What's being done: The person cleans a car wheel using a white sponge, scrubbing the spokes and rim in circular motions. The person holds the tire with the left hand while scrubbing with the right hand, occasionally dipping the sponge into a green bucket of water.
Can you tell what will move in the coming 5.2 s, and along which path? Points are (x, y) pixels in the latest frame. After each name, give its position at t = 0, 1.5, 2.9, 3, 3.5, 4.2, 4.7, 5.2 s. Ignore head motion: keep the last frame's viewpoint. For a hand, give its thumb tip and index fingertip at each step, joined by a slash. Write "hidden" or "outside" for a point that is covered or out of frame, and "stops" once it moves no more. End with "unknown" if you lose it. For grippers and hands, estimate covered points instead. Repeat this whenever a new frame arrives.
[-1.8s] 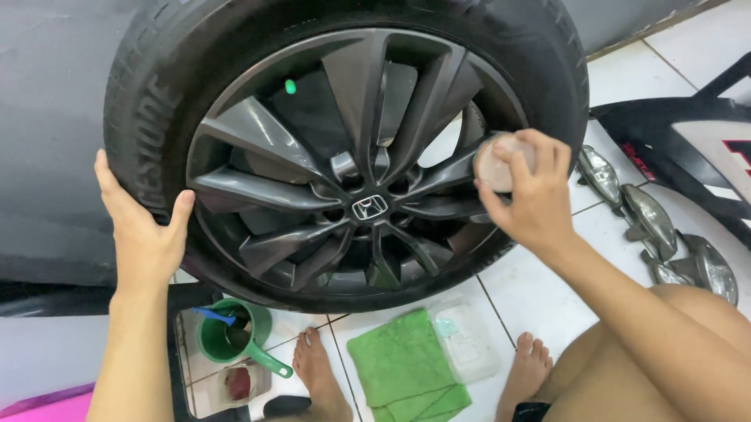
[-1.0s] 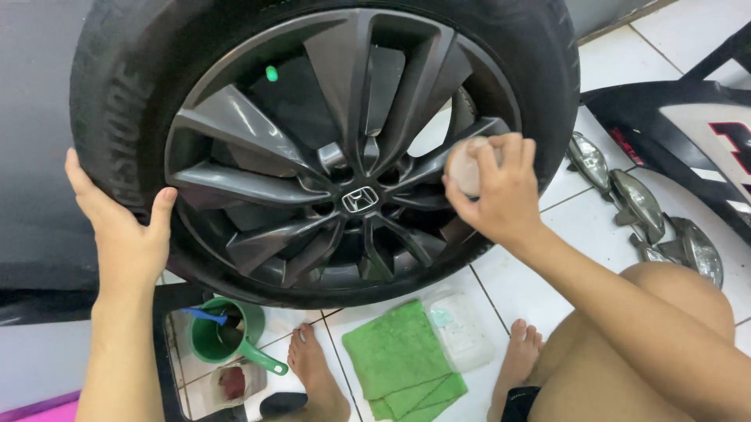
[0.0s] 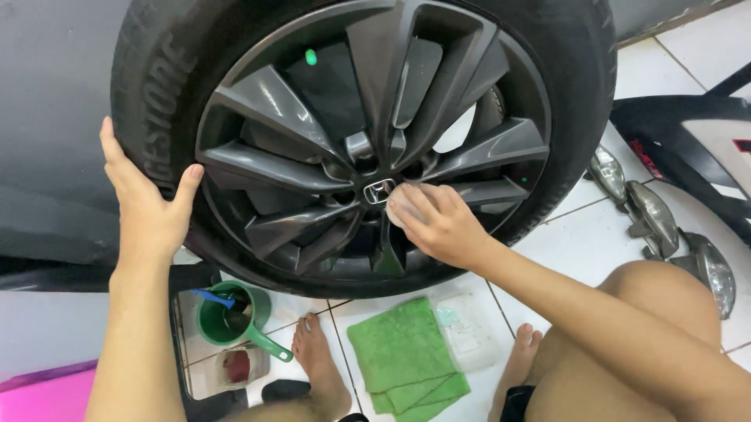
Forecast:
round white and orange sponge: (407, 205) (433, 173) (424, 171) (430, 168) (456, 151) (398, 186) (369, 170) (372, 172)
right hand: (408, 219)/(399, 201) (419, 190)/(421, 171) (427, 176)/(419, 180) (435, 180)/(426, 175) (432, 189)/(456, 166) (388, 210)/(386, 187) (364, 189)/(357, 178) (370, 188)/(370, 179)

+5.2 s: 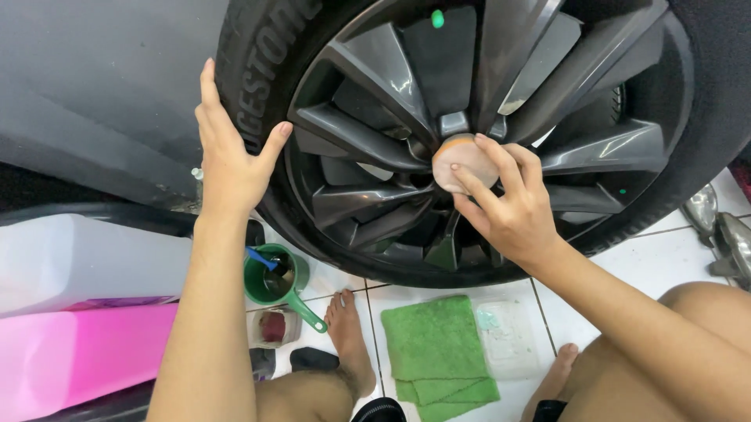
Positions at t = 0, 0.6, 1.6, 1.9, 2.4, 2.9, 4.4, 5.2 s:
round white and orange sponge: (464, 164) (461, 171) (481, 181) (446, 241) (470, 207) (500, 232) (502, 239) (491, 259)
right hand: (457, 180)/(461, 171) (457, 185)/(461, 179) (472, 201)/(478, 193) (457, 254)/(451, 249) (469, 229)/(468, 217) (484, 256)/(511, 239) (485, 250)/(513, 252) (479, 255)/(492, 272)

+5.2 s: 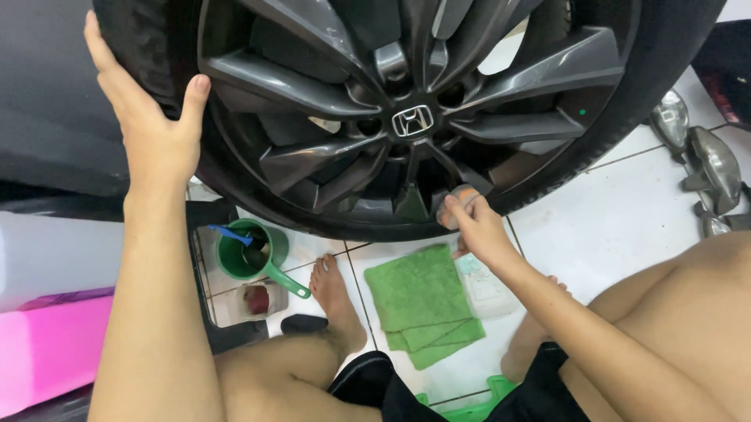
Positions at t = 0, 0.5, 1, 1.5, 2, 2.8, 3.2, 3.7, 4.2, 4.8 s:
round white and orange sponge: (458, 206) (424, 192) (432, 207) (444, 174) (442, 173) (441, 197) (436, 206) (426, 209) (420, 178) (412, 177)
right hand: (445, 203)/(460, 219) (416, 190)/(432, 207) (443, 194)/(433, 213) (459, 182)/(441, 176) (454, 179)/(437, 179) (456, 193)/(438, 197) (446, 197)/(433, 207) (416, 212)/(434, 212) (406, 199)/(419, 180) (409, 197)/(407, 177)

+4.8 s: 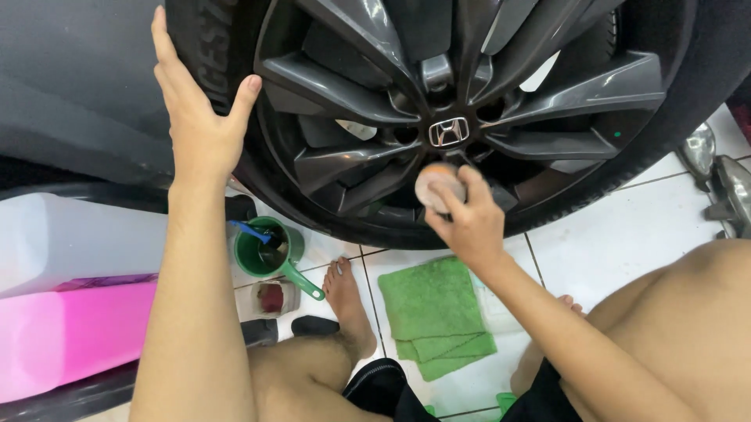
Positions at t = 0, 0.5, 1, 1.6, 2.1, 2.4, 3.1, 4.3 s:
round white and orange sponge: (439, 188) (418, 180) (404, 205) (414, 197) (432, 197) (452, 181) (426, 208) (397, 234)
left hand: (256, 74)/(159, 17) (258, 73)/(158, 15) (260, 74)/(160, 14) (258, 76)/(161, 15) (258, 76)/(161, 14) (258, 76)/(161, 16) (259, 74)/(161, 23) (261, 73)/(186, 33)
right hand: (434, 207)/(434, 187) (407, 204)/(413, 187) (404, 217)/(406, 206) (411, 216)/(417, 202) (427, 219)/(436, 201) (443, 201)/(452, 181) (426, 230)/(423, 208) (385, 245)/(399, 230)

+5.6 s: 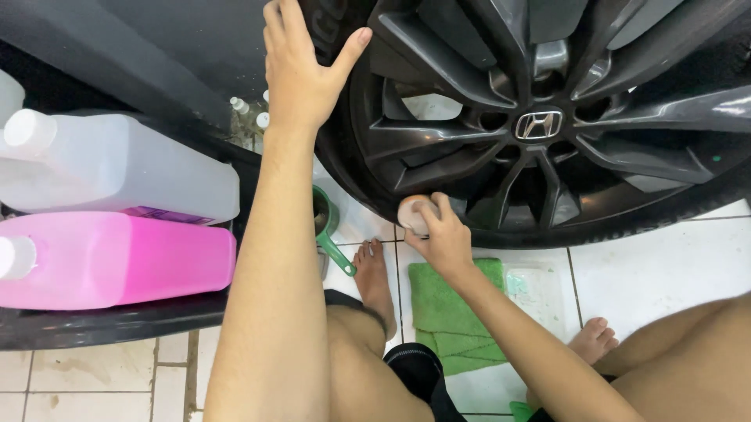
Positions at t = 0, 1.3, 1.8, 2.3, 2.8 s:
round white and orange sponge: (417, 215) (429, 186) (556, 141) (544, 167) (615, 143)
right hand: (408, 228)/(419, 208) (424, 211)/(423, 179) (531, 171)/(538, 136) (523, 190)/(545, 159) (574, 165)/(614, 136)

